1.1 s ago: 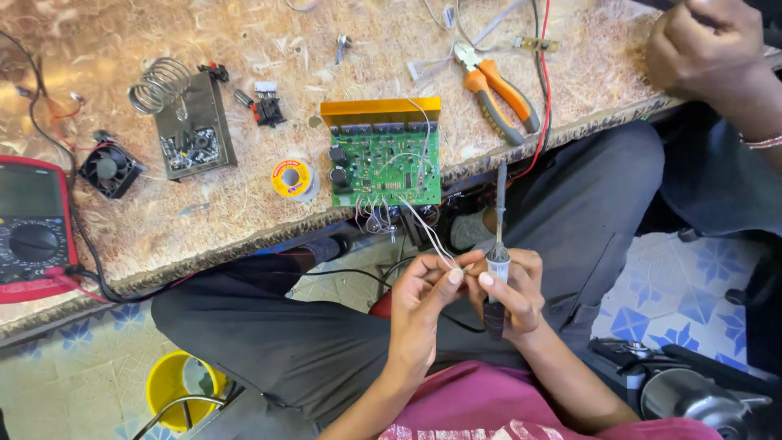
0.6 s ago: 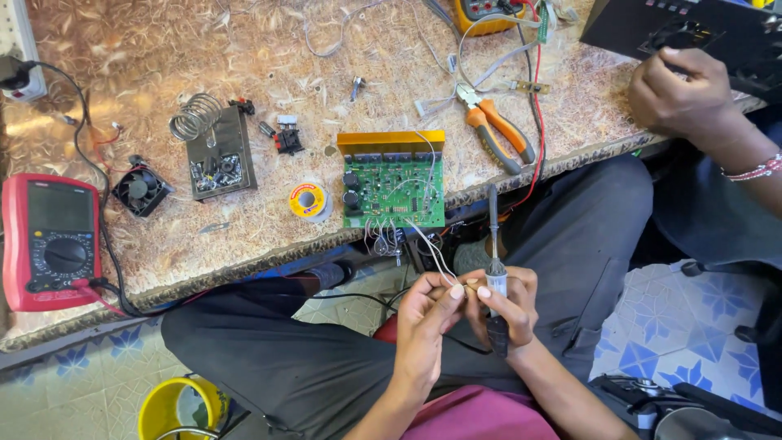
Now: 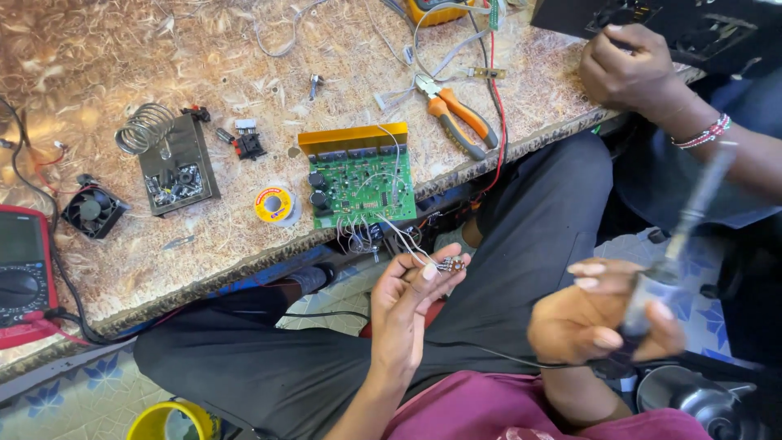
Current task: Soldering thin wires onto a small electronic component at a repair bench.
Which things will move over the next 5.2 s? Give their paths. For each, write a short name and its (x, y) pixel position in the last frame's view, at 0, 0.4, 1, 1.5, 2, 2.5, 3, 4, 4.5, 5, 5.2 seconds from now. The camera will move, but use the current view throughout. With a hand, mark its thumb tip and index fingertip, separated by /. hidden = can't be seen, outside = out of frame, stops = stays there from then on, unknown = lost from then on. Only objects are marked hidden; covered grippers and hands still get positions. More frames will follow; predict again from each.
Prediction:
grey and black soldering iron: (668, 264) (542, 268) (542, 268) (562, 288) (538, 308) (530, 311) (523, 308) (524, 311) stops
small potentiometer with thin white wires: (450, 264) (456, 248) (456, 246) (453, 243) stops
left hand: (432, 267)/(430, 268) (435, 254)/(435, 249) (437, 252)/(433, 251) (435, 250)/(430, 255) (433, 248)/(427, 252) stops
right hand: (608, 337)/(650, 310) (522, 309)/(533, 305) (543, 317)/(547, 302) (598, 339)/(588, 310) (587, 342)/(566, 322) (570, 327)/(570, 323) (561, 341)/(562, 323) (556, 341)/(558, 329) (547, 339)/(550, 339) (541, 351)/(538, 343) (547, 349)/(549, 341)

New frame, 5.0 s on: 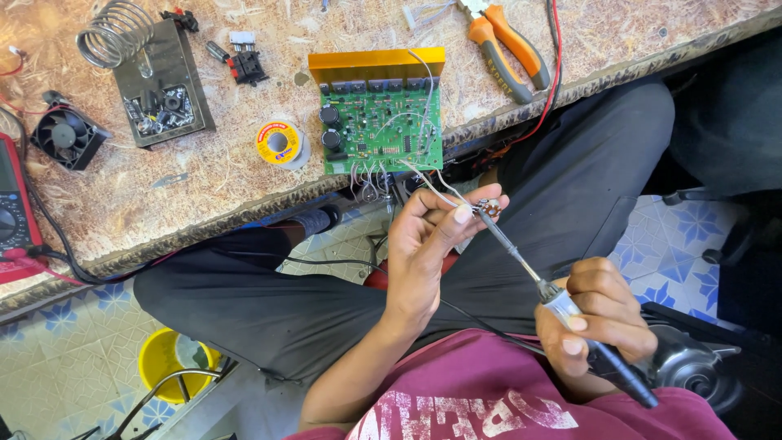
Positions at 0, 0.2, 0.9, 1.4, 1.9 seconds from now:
grey and black soldering iron: (551, 293) (557, 294) (565, 295) (571, 295) (428, 240)
right hand: (578, 335)/(571, 323) (588, 335)/(585, 323) (606, 335)/(605, 317) (616, 331)/(615, 314) (444, 301)/(456, 273)

